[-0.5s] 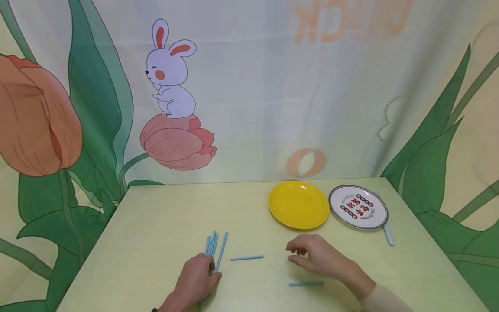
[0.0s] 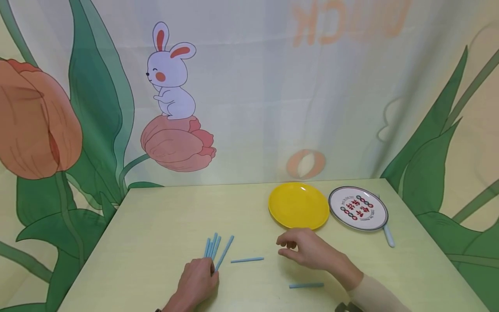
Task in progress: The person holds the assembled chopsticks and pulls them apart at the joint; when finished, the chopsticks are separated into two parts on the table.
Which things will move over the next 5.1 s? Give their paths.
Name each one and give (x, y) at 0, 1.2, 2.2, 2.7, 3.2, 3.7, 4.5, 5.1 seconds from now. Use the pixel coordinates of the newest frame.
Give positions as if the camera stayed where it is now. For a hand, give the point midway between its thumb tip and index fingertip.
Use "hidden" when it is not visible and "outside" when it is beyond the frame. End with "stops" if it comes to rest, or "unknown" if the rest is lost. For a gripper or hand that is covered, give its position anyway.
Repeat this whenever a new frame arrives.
light blue chopstick upper half: (226, 249) (231, 234) (252, 245) (254, 247) (257, 246) (256, 247) (261, 248) (276, 246)
light blue chopstick lower half: (216, 269) (217, 251) (229, 247) (232, 247) (233, 245) (233, 246) (241, 245) (254, 242)
left hand: (218, 264) (217, 248) (226, 243) (229, 242) (231, 241) (232, 240) (240, 239) (252, 236)
right hand: (276, 242) (259, 232) (249, 232) (249, 235) (250, 236) (249, 238) (258, 238) (270, 234)

